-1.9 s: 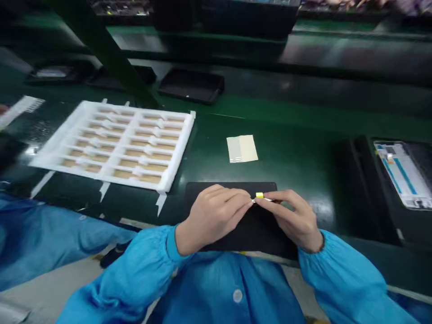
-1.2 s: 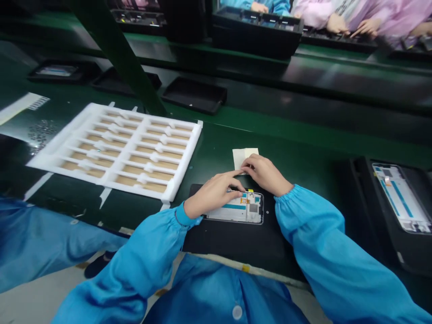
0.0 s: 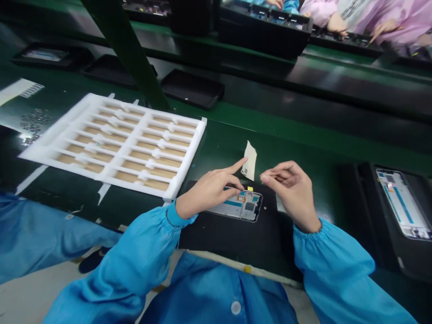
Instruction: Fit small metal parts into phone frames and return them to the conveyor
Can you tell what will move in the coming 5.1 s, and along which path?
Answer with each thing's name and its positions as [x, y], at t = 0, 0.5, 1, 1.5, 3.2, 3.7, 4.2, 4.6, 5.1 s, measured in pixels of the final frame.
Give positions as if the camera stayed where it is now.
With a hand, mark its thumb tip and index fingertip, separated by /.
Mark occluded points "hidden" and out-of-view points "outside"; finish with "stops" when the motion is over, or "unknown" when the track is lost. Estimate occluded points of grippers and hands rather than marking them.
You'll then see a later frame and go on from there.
phone frame with blue strips: [235, 205] [233, 213] [226, 216] [220, 217] [58, 158] [60, 155] stops
phone frame with blue strips: [404, 203] [404, 203] [404, 203] [404, 203] [404, 203] [401, 197] [295, 208] [257, 217] [248, 207]
shallow black tray: [402, 209] [402, 209] [402, 209] [402, 209] [402, 209] [402, 209] [402, 209] [417, 192] [251, 99]
small pale yellow backing sheet: [249, 161] [242, 166] stops
left hand: [239, 190]/[243, 192] [229, 216]/[234, 208] [220, 217]/[225, 213] [219, 216]/[224, 214] [67, 148]/[64, 134] [259, 247]/[277, 247] [296, 218]/[285, 194] [252, 210]/[246, 215] [250, 201]/[252, 203]
right hand: [262, 177]/[275, 172] [252, 214]/[257, 205] [242, 216]/[237, 218] [234, 222]/[223, 220] [267, 176]/[265, 173] [396, 213]/[426, 215] [356, 235]/[369, 214] [387, 208]/[391, 210] [259, 120]/[254, 121]

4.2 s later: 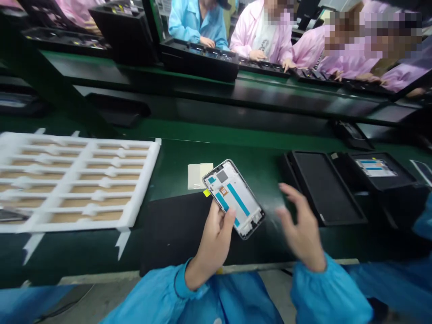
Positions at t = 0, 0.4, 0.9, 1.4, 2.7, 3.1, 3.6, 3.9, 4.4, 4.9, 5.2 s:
phone frame with blue strips: [234, 199] [204, 216] [201, 210] [202, 220] [204, 214] [205, 214] [203, 212] [210, 213] [208, 215] [175, 225] [176, 190]
shallow black tray: [327, 187] [309, 165] [193, 118] [182, 122] stops
left hand: [234, 207]/[230, 190] [202, 212]/[201, 218] [204, 206]/[209, 207] [209, 212]/[207, 212] [203, 213]/[204, 213] [208, 220]/[212, 212] [210, 213]/[212, 213] [210, 216]/[211, 216] [208, 220]/[211, 214] [185, 208]/[190, 205] [182, 181]/[185, 176]
right hand: [279, 206]/[286, 188] [296, 181]/[301, 182] [206, 134]/[204, 136] [195, 185]/[196, 190] [210, 180]/[211, 180] [213, 213]/[215, 212] [229, 211]/[226, 211] [231, 214]/[226, 215] [231, 218]/[215, 215] [201, 188]/[199, 190] [189, 189]/[185, 191]

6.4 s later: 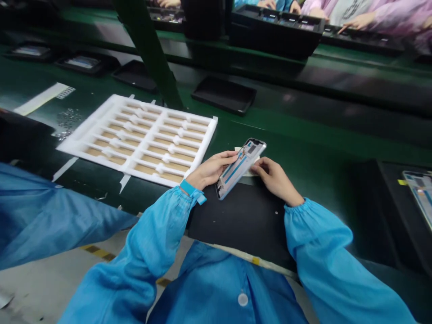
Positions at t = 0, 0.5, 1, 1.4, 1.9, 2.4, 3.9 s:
phone frame with blue strips: [240, 168] [257, 196] [244, 208] [242, 212] [243, 215] [248, 214] [248, 216]
left hand: [242, 159]/[241, 155] [249, 193]/[261, 192] [244, 210]/[247, 206] [240, 214]/[246, 214] [240, 217]/[245, 218] [246, 217]/[253, 215] [246, 215]/[251, 215]
right hand: [254, 166]/[255, 170] [290, 176]/[298, 170] [267, 209]/[262, 201] [269, 218]/[258, 211] [270, 224]/[254, 213] [274, 226]/[257, 215] [263, 224]/[254, 220]

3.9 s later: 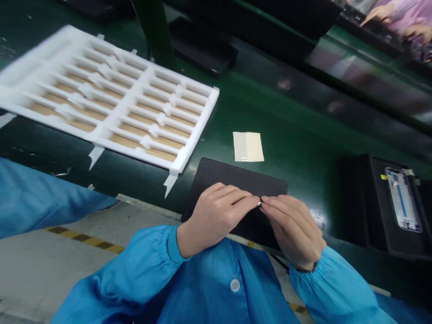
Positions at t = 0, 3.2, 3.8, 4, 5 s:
phone frame with blue strips: [259, 203] [52, 98] [58, 95] [58, 95] hidden
phone frame with blue strips: [403, 199] [403, 199] [403, 199] [403, 199] outside
left hand: [251, 202]/[257, 202] [53, 87]/[55, 85] [188, 134]/[197, 125] [264, 190]/[275, 187] [318, 236]/[321, 238]

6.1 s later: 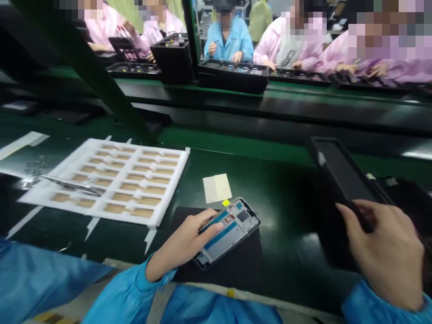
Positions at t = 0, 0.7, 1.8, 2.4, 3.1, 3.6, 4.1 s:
phone frame with blue strips: [226, 233] [198, 227] [197, 233] [207, 233] [218, 229] [217, 226] [205, 230]
shallow black tray: [344, 178] [211, 136] stops
left hand: [223, 224]/[224, 224] [205, 219]/[207, 220] [202, 227]/[200, 229] [212, 236]/[216, 224] [214, 230]/[216, 229] [215, 229]/[216, 226] [205, 220]/[210, 216]
right hand: [339, 204]/[340, 199] [214, 195]/[213, 198] [213, 190]/[219, 189] [223, 232]/[220, 229] [232, 228]/[228, 230] [234, 231]/[219, 228] [190, 87]/[173, 79]

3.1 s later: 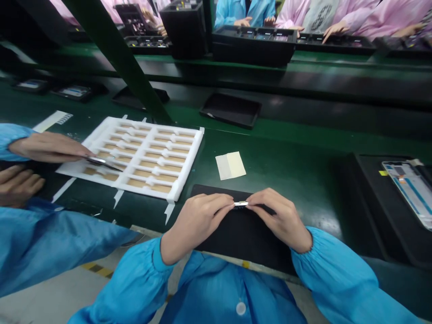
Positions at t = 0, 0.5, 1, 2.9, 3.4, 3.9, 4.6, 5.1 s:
phone frame with blue strips: [238, 204] [237, 201] [224, 205] hidden [211, 244] [267, 233] [274, 198] [278, 197]
sheet of small metal parts: hidden hidden hidden hidden [289, 136] [277, 164] stops
left hand: [232, 205]/[234, 204] [234, 204]/[234, 202] [223, 196]/[227, 193] [195, 178]/[200, 176] [222, 225]/[230, 220] [279, 218]/[285, 219] [282, 188]/[287, 187] [287, 186]/[291, 186]
right hand: [251, 204]/[247, 206] [254, 208]/[238, 204] outside unknown

